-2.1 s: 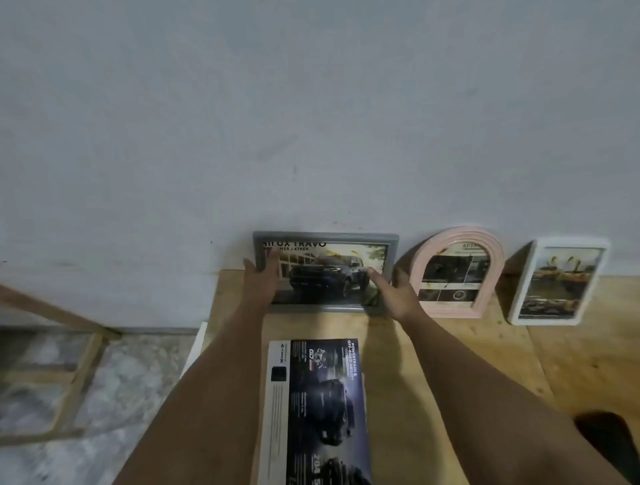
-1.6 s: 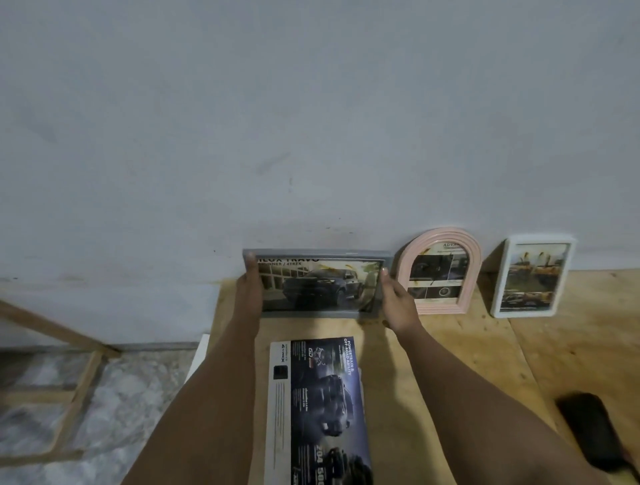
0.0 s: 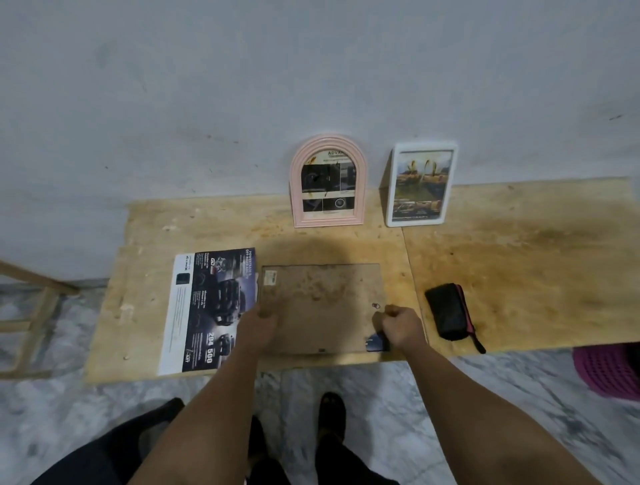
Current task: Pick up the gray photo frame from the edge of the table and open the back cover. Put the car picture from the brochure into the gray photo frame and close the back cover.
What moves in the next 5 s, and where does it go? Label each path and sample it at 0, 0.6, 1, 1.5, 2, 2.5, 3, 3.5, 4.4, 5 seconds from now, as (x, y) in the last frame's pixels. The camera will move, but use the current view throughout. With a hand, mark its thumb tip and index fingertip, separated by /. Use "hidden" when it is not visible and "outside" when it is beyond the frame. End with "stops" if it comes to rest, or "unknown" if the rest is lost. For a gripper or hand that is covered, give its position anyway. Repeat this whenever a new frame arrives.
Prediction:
brown frame backing board: (322, 308) (323, 300) (332, 301) (402, 286) (445, 274) (437, 277) (442, 273) stops
pickup truck and car seat picture: hidden hidden hidden (328, 303) (328, 303) (328, 303) (324, 304) (321, 304) (347, 284) (211, 286)
left hand: (277, 318)/(273, 314) (286, 307)/(274, 299) (287, 315)/(274, 307) (300, 315)/(281, 316) (301, 320)/(280, 310) (304, 325)/(280, 313) (291, 333)/(273, 311) (294, 330)/(277, 314) (288, 302)/(283, 301) (166, 330)/(168, 325)
right hand: (381, 317)/(382, 319) (376, 302)/(385, 305) (392, 315)/(389, 314) (471, 286)/(472, 277) (517, 279)/(517, 269) (461, 267)/(472, 264) (357, 300)/(372, 276) (355, 304)/(371, 279) (404, 279)/(393, 263) (292, 266)/(283, 253)

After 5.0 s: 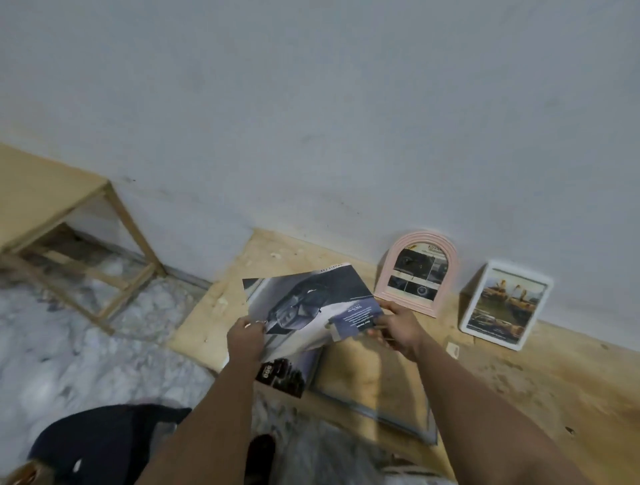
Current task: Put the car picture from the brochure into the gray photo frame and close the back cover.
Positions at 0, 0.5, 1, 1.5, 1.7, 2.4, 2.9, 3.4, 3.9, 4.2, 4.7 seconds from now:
pickup truck and car seat picture: (311, 310) (221, 302) (218, 308) (222, 314) (222, 311) (220, 306) (220, 313) stops
car brochure page with white strip: (287, 372) (287, 372) (297, 357) (297, 363) (298, 358) (351, 324) (380, 380) (367, 387) (362, 384) stops
left hand: (260, 329)/(262, 327) (183, 348)/(177, 348) (209, 339)/(204, 327) (221, 364)/(212, 332) (227, 347)/(215, 318) (242, 341)/(236, 316) (333, 345)/(332, 336) (346, 362)/(337, 354) (343, 368)/(332, 352) (342, 377)/(338, 354) (344, 374)/(336, 349)
right hand: (377, 323)/(372, 309) (279, 288)/(275, 279) (277, 300)/(289, 276) (289, 320)/(302, 283) (299, 305)/(299, 282) (363, 291)/(365, 283) (419, 369)/(425, 369) (424, 399)/(431, 379) (426, 388)/(435, 375) (417, 397)/(421, 376) (460, 373)/(470, 366)

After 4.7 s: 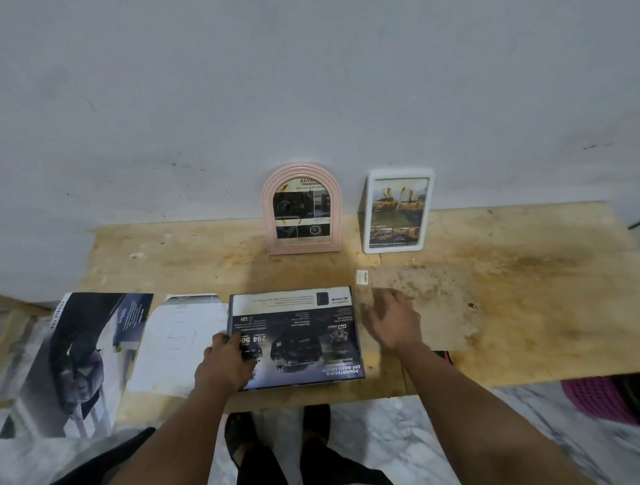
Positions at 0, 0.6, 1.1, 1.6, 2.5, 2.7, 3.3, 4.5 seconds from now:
brown frame backing board: (419, 307) (419, 302) (403, 287) (319, 324) (292, 342) (291, 341) (288, 338) (288, 333)
car brochure page with white strip: (295, 338) (294, 338) (294, 340) (243, 334) hidden hidden hidden hidden
left hand: (255, 359)/(241, 334) (255, 358)/(237, 329) (254, 358)/(241, 336) (249, 361)/(236, 335) (248, 358)/(241, 339) (249, 361)/(238, 339) (266, 340)/(259, 311) (283, 331)/(266, 304)
right hand: (367, 305)/(376, 292) (475, 302)/(482, 299) (469, 279)/(467, 269) (379, 328)/(381, 309) (352, 343)/(351, 334) (349, 345)/(356, 334) (315, 352)/(327, 306) (294, 350)/(308, 297)

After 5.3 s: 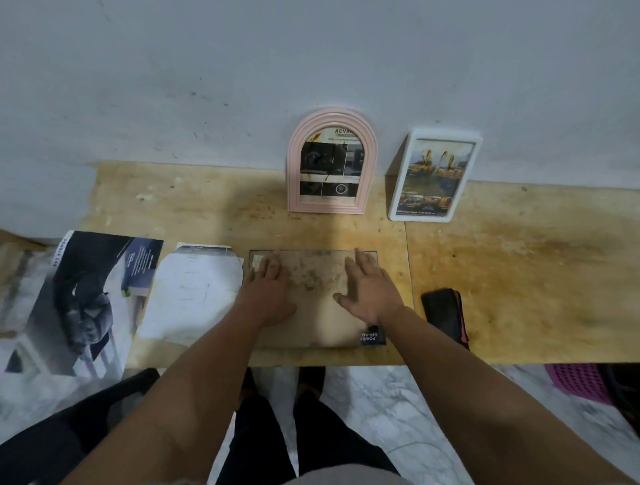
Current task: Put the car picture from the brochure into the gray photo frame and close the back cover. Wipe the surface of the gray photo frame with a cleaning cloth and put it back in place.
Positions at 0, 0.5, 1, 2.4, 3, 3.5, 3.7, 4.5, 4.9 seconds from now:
gray photo frame: (314, 298) (314, 298) (314, 298) (334, 277) (333, 278) (320, 282) stops
car brochure page with white strip: hidden hidden hidden (333, 275) (332, 277) (320, 281) stops
black cleaning cloth with red trim: (444, 316) (444, 316) (444, 316) (444, 316) (444, 316) (442, 318) (441, 316) (383, 288) (346, 318)
left hand: (296, 302)/(286, 263) (269, 327)/(258, 305) (267, 334)/(257, 295) (250, 241)/(257, 255) (254, 295)/(264, 298) (256, 290)/(263, 290) (257, 294)/(262, 300) (249, 323)/(239, 314) (222, 336)/(215, 323)
right hand: (335, 296)/(349, 257) (339, 332)/(361, 284) (345, 321)/(363, 279) (422, 252)/(402, 257) (412, 262)/(395, 271) (451, 295)/(455, 291) (435, 307)/(457, 306) (388, 275)/(373, 281) (343, 319)/(332, 316)

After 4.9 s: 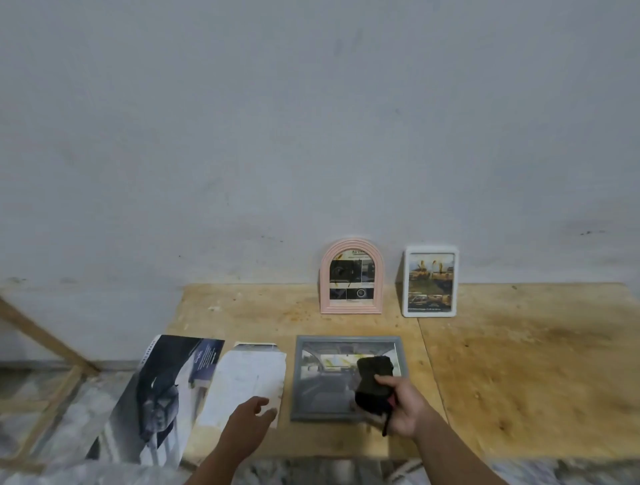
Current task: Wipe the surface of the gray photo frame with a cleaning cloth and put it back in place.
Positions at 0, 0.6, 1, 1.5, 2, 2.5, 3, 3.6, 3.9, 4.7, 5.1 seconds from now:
black cleaning cloth with red trim: (374, 384) (364, 423) (342, 392) (318, 349) (317, 382) (311, 352) (311, 381) (317, 351) (319, 354) (315, 351) (313, 384)
left hand: (274, 408)/(267, 402) (279, 424)/(273, 401) (312, 430)/(299, 387) (324, 416)/(299, 369) stops
right hand: (372, 383)/(363, 388) (362, 431)/(360, 430) (344, 385)/(348, 410) (318, 357)/(325, 347) (320, 396)/(318, 386) (316, 364)/(319, 354) (318, 385)/(311, 379) (322, 350)/(331, 333) (330, 377)/(327, 348) (330, 363)/(323, 346) (324, 394)/(315, 386)

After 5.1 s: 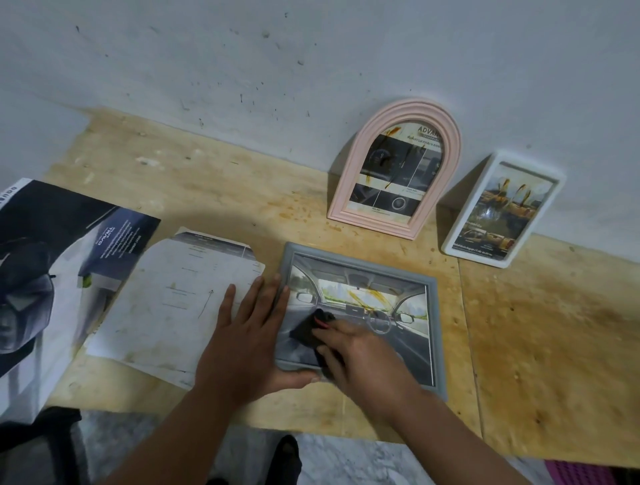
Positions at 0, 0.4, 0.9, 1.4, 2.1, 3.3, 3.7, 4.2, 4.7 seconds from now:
black cleaning cloth with red trim: (313, 332) (317, 274) (311, 310) (300, 310) (345, 300) (356, 340) (372, 302) (362, 352) (350, 297)
right hand: (323, 345)/(309, 328) (323, 287)/(324, 266) (324, 312)/(310, 300) (305, 325)/(297, 312) (356, 312)/(346, 295) (366, 347)/(353, 336) (384, 318)/(372, 292) (377, 352)/(356, 346) (357, 315)/(348, 290)

